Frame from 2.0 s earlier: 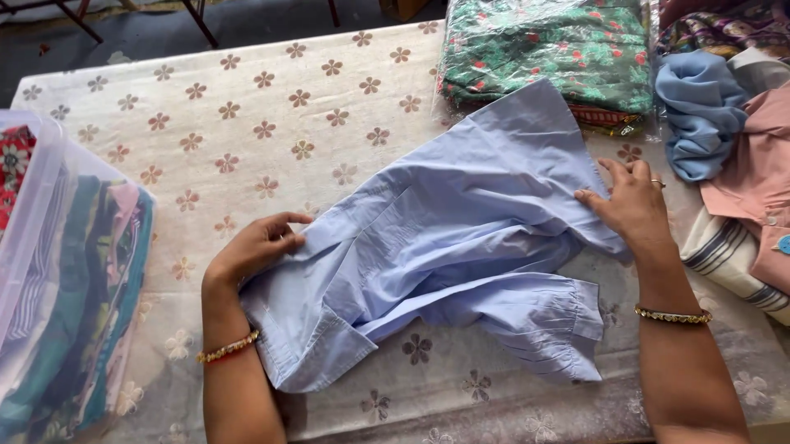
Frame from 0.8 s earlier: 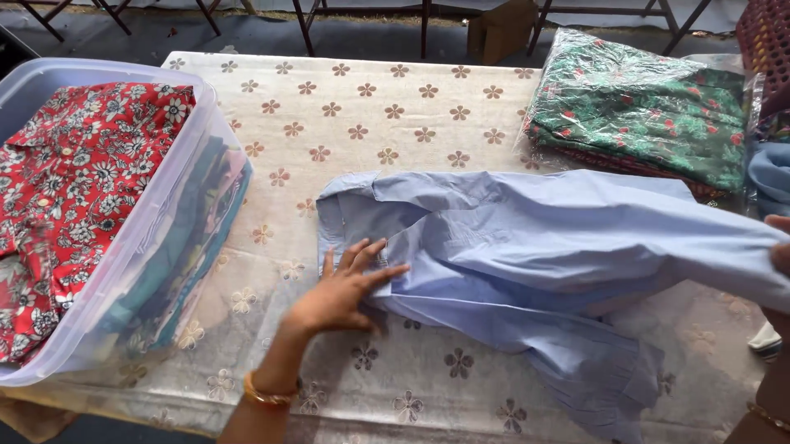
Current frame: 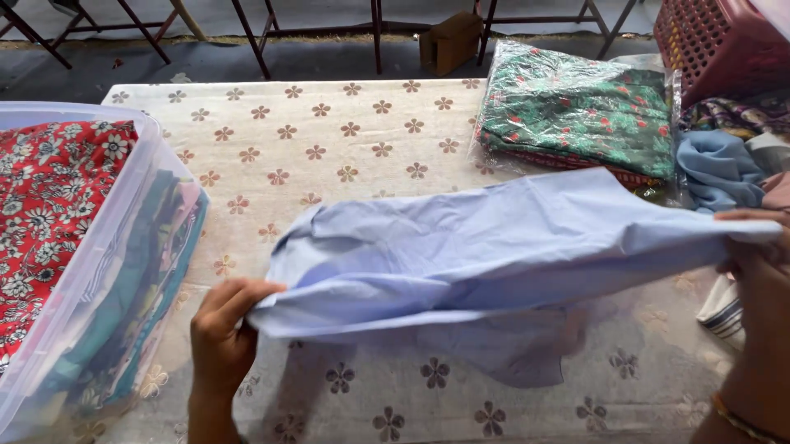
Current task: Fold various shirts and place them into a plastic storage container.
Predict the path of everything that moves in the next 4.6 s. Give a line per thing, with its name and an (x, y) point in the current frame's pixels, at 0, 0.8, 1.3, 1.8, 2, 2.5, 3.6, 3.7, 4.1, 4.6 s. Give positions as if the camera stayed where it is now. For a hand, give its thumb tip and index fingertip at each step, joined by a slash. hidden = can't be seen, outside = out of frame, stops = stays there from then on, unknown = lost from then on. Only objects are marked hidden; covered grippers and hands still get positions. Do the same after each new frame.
light blue long-sleeved shirt: (475, 259) (436, 203) (421, 215) (421, 204) (430, 217) (426, 216) (428, 227) (452, 248) (455, 268) (458, 263)
left hand: (253, 306)/(273, 286) (306, 175)/(299, 150) (420, 322)/(432, 290) (347, 229)/(359, 232) (333, 218)/(346, 213) (306, 201)/(309, 176) (325, 233)/(298, 201) (323, 242)/(317, 228) (363, 210)/(340, 169) (367, 151)/(372, 146)
right hand: (733, 245)/(726, 245) (574, 165)/(587, 140) (557, 247)/(549, 240) (507, 299)/(496, 270) (505, 311)/(492, 264) (497, 323)/(487, 267) (580, 284)/(573, 271) (602, 317)/(592, 301) (608, 228)/(615, 209) (608, 203)/(606, 186)

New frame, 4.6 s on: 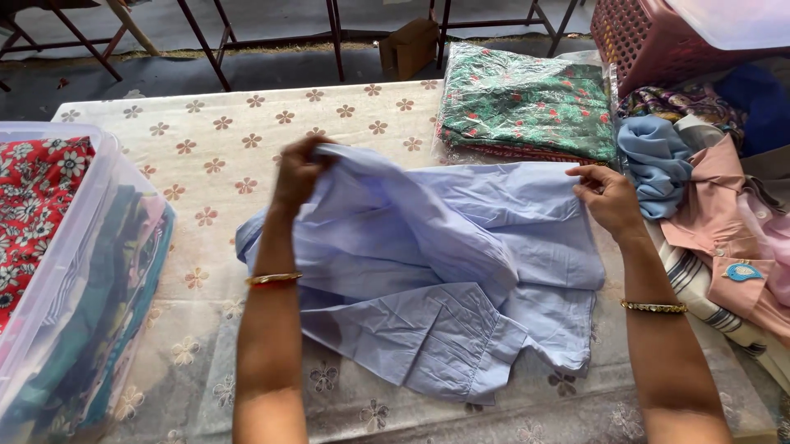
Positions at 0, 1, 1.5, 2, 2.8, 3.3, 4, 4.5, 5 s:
light blue long-sleeved shirt: (432, 261) (407, 232) (415, 225) (418, 214) (413, 212) (416, 204) (420, 188) (425, 178) (436, 218)
left hand: (333, 158)/(337, 152) (271, 118)/(273, 118) (376, 179)/(378, 177) (345, 245)/(337, 205) (317, 339)/(345, 265) (306, 263)/(312, 252) (298, 261)/(296, 225) (293, 250)/(293, 214) (288, 305)/(292, 261)
right hand: (570, 191)/(566, 175) (526, 62)/(532, 63) (448, 181)/(455, 141) (474, 163)/(477, 122) (504, 256)/(508, 205) (542, 297)/(524, 266) (559, 246)/(559, 202) (566, 236)/(570, 198) (593, 269)/(592, 248)

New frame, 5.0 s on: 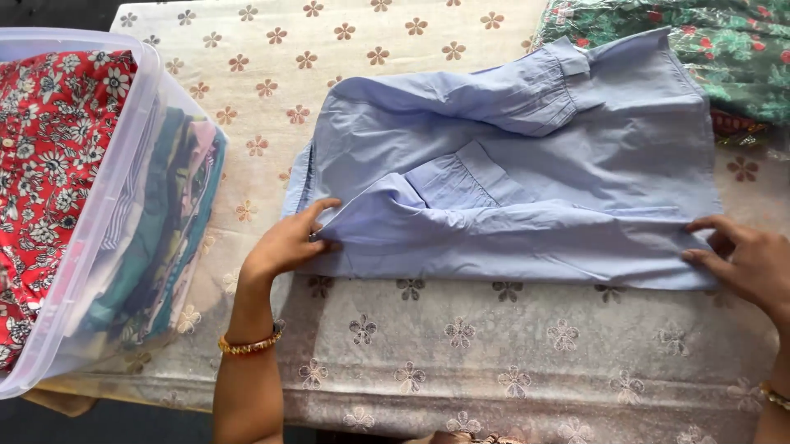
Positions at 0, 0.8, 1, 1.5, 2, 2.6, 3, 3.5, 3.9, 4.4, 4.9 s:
light blue long-sleeved shirt: (506, 173) (501, 175) (495, 178) (488, 183) (480, 184) (490, 180) (482, 192) (493, 195) (509, 186) (499, 192) (495, 195)
left hand: (332, 247)/(339, 202) (353, 234)/(350, 197) (343, 235)/(349, 217) (340, 254)/(347, 234) (465, 262)/(479, 218) (455, 268)/(466, 220) (316, 264)/(306, 227) (349, 222)/(346, 204) (388, 204)/(375, 165) (344, 192)/(341, 168) (334, 285)/(389, 250)
right hand: (686, 257)/(691, 231) (505, 94)/(515, 33) (579, 144)/(578, 153) (615, 224)/(613, 230) (561, 246)/(561, 197) (556, 287)/(551, 235) unknown

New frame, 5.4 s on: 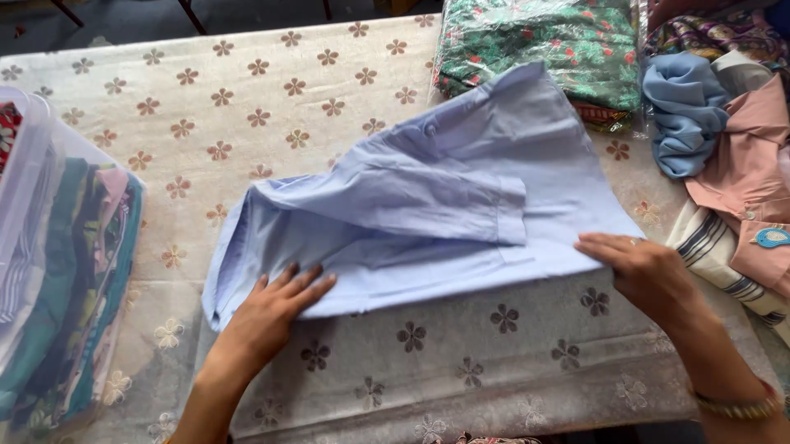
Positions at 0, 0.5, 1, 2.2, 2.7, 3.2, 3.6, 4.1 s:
light blue long-sleeved shirt: (432, 216) (432, 274) (415, 275) (421, 241) (429, 253) (429, 249) (432, 248) (431, 257)
left hand: (283, 300)/(332, 274) (350, 360)/(388, 308) (368, 218)/(351, 142) (363, 151)/(330, 100) (362, 219)/(361, 180) (352, 180)/(359, 155) (349, 201)/(340, 161) (349, 154)/(332, 122)
right hand: (621, 251)/(578, 240) (547, 293)/(532, 233) (484, 244)/(461, 192) (529, 111)/(532, 104) (504, 188)/(501, 151) (526, 164)/(528, 137) (530, 171)/(537, 134) (505, 151)/(504, 114)

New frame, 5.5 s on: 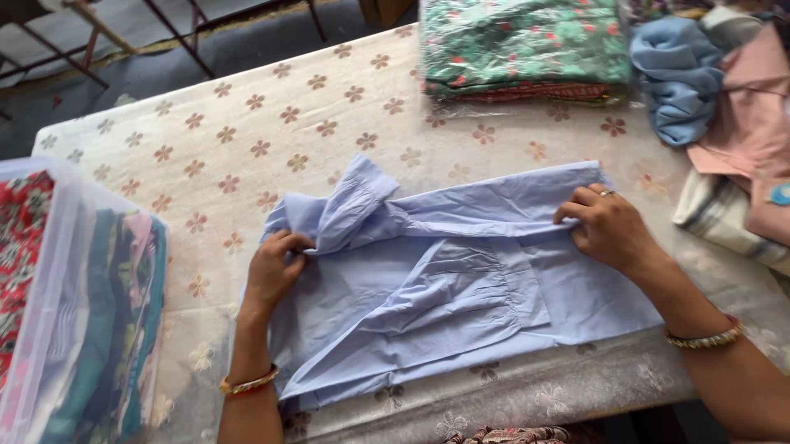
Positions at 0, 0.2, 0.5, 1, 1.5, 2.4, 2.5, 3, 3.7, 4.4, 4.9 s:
light blue long-sleeved shirt: (451, 284) (440, 277) (433, 283) (397, 283) (393, 279) (407, 286) (407, 285) (415, 293) (425, 279) (440, 288) (447, 283)
left hand: (302, 258)/(311, 246) (305, 251)/(308, 232) (325, 249)/(323, 244) (346, 270)/(346, 261) (286, 262)/(297, 235) (258, 249)/(262, 243) (259, 248)/(261, 243) (256, 253)/(261, 255) (364, 268)/(353, 240) (345, 268)/(348, 241) (262, 243)/(270, 225)
right hand: (571, 225)/(561, 222) (558, 233)/(533, 216) (418, 203)/(390, 166) (398, 200)/(379, 173) (401, 200)/(373, 180) (570, 184)/(585, 136) (563, 185)/(579, 131) (584, 212)/(579, 164) (537, 238)/(513, 218) (519, 251)/(501, 209) (516, 216)/(506, 176)

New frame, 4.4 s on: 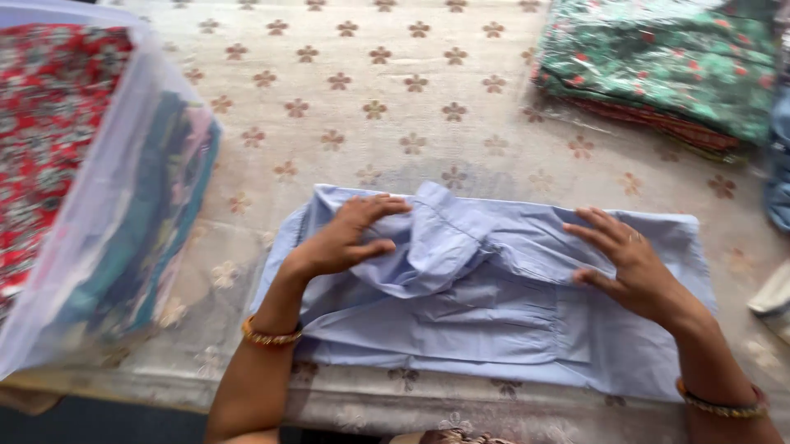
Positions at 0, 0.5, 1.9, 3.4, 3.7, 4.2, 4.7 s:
light blue long-sleeved shirt: (481, 290) (487, 286) (483, 284) (489, 271) (472, 267) (470, 262) (499, 276)
left hand: (393, 241)/(402, 215) (310, 190)/(323, 174) (293, 190)/(309, 189) (295, 178)/(317, 164) (291, 181)/(312, 168) (279, 172)/(295, 163) (293, 170)/(305, 160)
right hand: (572, 277)/(565, 227) (577, 240)/(582, 195) (631, 217)/(649, 187) (675, 189)/(664, 173) (689, 196)/(677, 179) (697, 189)/(682, 179) (683, 190)/(671, 178)

